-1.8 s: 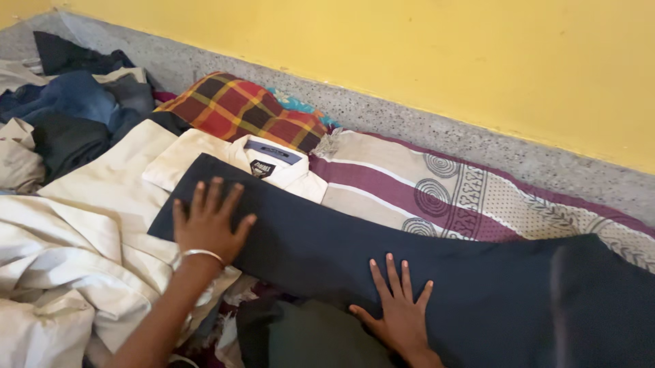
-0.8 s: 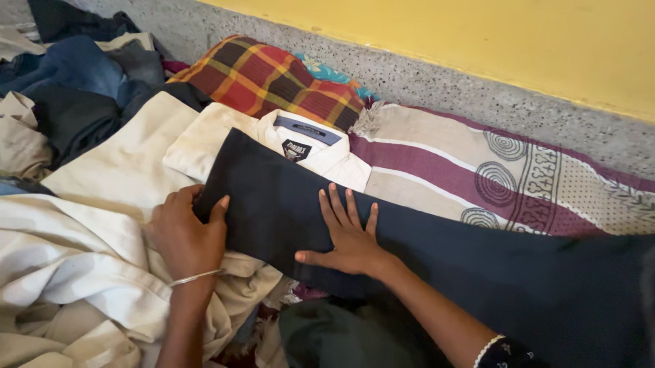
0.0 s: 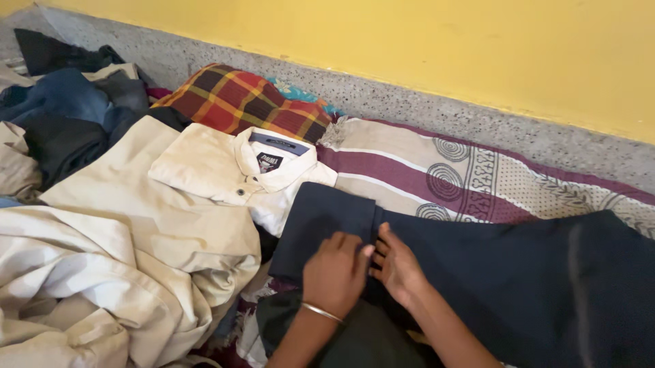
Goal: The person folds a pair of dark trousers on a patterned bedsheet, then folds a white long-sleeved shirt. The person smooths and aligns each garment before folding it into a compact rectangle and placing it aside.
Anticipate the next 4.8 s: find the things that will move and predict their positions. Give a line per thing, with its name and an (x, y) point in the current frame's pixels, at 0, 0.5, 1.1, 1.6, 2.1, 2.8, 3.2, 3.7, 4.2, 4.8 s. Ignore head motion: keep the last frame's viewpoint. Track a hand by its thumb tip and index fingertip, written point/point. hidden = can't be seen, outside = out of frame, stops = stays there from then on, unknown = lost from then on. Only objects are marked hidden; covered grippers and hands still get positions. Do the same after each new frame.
dark navy trousers: (491, 278) (500, 283) (500, 290) (506, 290) (510, 290) (526, 287) (532, 294) (535, 292) (550, 296) (555, 303)
left hand: (366, 250)/(357, 242) (327, 242)/(318, 209) (332, 246)/(325, 212) (331, 249)/(323, 215) (310, 263)/(302, 229) (422, 275)/(420, 267) (434, 324)/(433, 285) (377, 268)/(353, 255) (411, 267)/(394, 255) (416, 296)/(405, 226)
right hand: (388, 225)/(376, 231) (361, 268)/(390, 230) (361, 239)/(375, 239) (352, 292)/(371, 231) (354, 306)/(371, 230) (428, 250)/(411, 241) (432, 275)/(440, 249) (444, 289)/(459, 256) (433, 285)/(439, 253) (411, 275)/(407, 242)

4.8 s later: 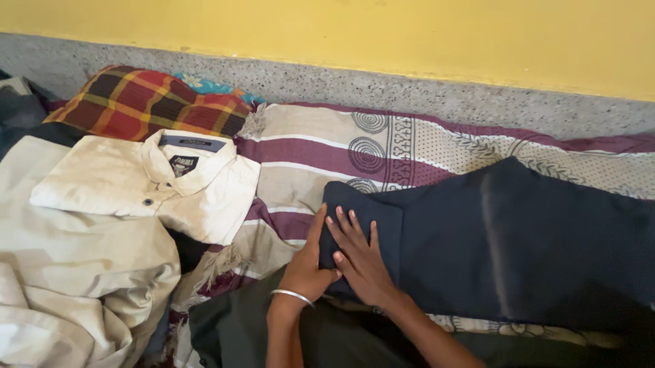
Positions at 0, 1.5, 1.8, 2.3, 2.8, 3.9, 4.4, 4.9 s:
left hand: (342, 271)/(323, 205) (338, 284)/(317, 241) (339, 285)/(317, 240) (385, 263)/(385, 230) (398, 263)/(391, 232) (395, 259)/(391, 226) (393, 263)/(395, 226) (392, 265)/(395, 231)
right hand: (336, 252)/(331, 219) (349, 262)/(374, 221) (345, 288)/(371, 236) (376, 294)/(377, 256) (480, 260)/(505, 233) (437, 209)/(448, 181) (479, 174)/(492, 151) (513, 200)/(511, 185)

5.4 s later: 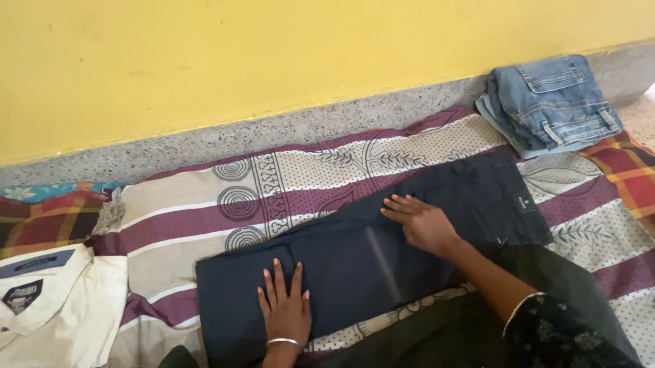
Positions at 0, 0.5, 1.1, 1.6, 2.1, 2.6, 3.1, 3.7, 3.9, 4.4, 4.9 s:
dark navy trousers: (381, 256) (378, 254) (370, 240) (358, 238) (360, 250) (362, 252) (364, 249) (365, 249) (367, 252) (368, 256) (373, 255)
left hand: (307, 293)/(297, 262) (304, 280)/(301, 256) (292, 228)/(289, 214) (294, 228)/(292, 215) (288, 232)/(294, 223) (295, 236)/(302, 215) (305, 244)/(321, 217) (304, 246)/(321, 218) (303, 247)/(321, 217) (303, 252)/(319, 220) (238, 278)/(194, 259)
right hand: (406, 225)/(383, 210) (389, 222)/(387, 213) (387, 183)/(382, 181) (378, 198)/(365, 174) (386, 210)/(385, 205) (385, 197)/(392, 193) (385, 209)/(398, 181) (388, 210)/(396, 182) (389, 214)/(402, 199) (387, 218)/(397, 199) (386, 221)/(394, 201)

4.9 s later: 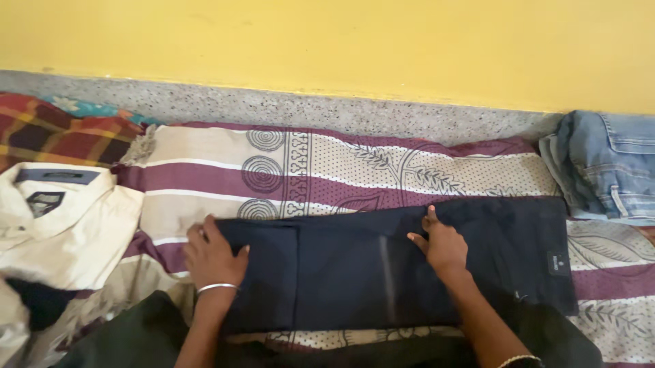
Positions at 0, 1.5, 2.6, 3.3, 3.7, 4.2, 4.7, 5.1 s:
dark navy trousers: (387, 268) (450, 266) (444, 268) (452, 269) (452, 272) (453, 273) (452, 270) (448, 272)
left hand: (247, 248)/(211, 216) (395, 260)/(385, 244) (396, 264)/(370, 225) (401, 277)/(377, 244) (413, 310)/(377, 275) (406, 314)/(382, 286) (360, 305)/(347, 279) (338, 298)/(305, 242)
right hand: (409, 236)/(423, 219) (419, 255)/(394, 230) (400, 259)/(391, 235) (394, 250)/(379, 227) (394, 252)/(393, 222) (397, 253)/(388, 222) (391, 259)/(405, 220) (396, 300)/(385, 231)

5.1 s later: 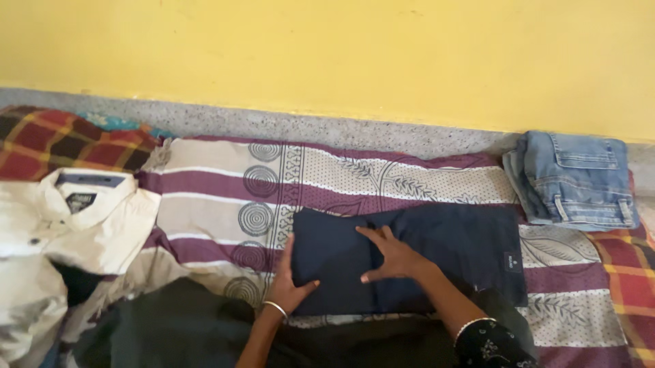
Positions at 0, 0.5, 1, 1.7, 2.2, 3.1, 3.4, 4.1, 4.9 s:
dark navy trousers: (407, 261) (400, 265) (340, 272) (369, 273) (371, 272) (369, 271) (368, 267) (366, 263) (364, 270)
left hand: (317, 283)/(291, 234) (314, 280)/(310, 235) (248, 294)/(248, 239) (363, 293)/(352, 252) (339, 281)/(326, 253) (343, 290)/(328, 260) (340, 284)/(326, 261) (339, 283)/(326, 260) (342, 286)/(318, 257)
right hand: (364, 284)/(358, 228) (365, 303)/(356, 232) (288, 319)/(293, 248) (366, 243)/(361, 245) (348, 241)/(344, 241) (296, 263)/(290, 240) (281, 245)/(293, 222) (287, 226)/(286, 221) (311, 254)/(317, 224)

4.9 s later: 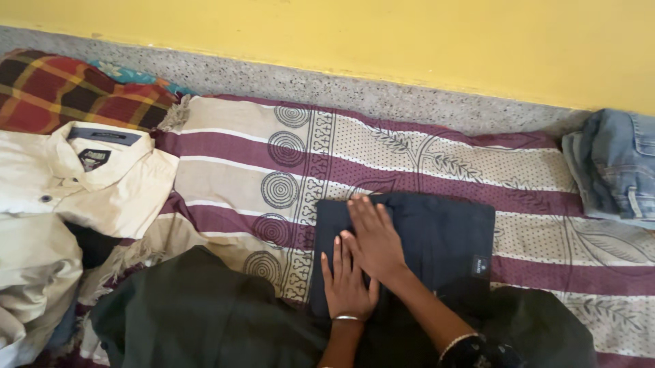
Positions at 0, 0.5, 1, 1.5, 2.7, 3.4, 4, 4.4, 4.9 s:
dark navy trousers: (402, 256) (403, 256) (404, 258) (404, 259) (406, 258) (405, 253) (397, 253) (363, 249) (361, 254)
left hand: (376, 270)/(351, 238) (374, 266)/(355, 236) (370, 271)/(362, 239) (352, 299)/(333, 258) (361, 302)/(360, 270) (367, 303)/(364, 270) (409, 308)/(388, 262) (388, 311)/(371, 266) (372, 350)/(371, 320)
right hand: (344, 233)/(352, 201) (360, 230)/(364, 203) (394, 332)/(394, 282) (400, 304)/(394, 313) (379, 297)/(392, 287) (469, 266)/(490, 258) (448, 281)/(472, 215) (336, 267)/(348, 204) (308, 273)/(327, 227)

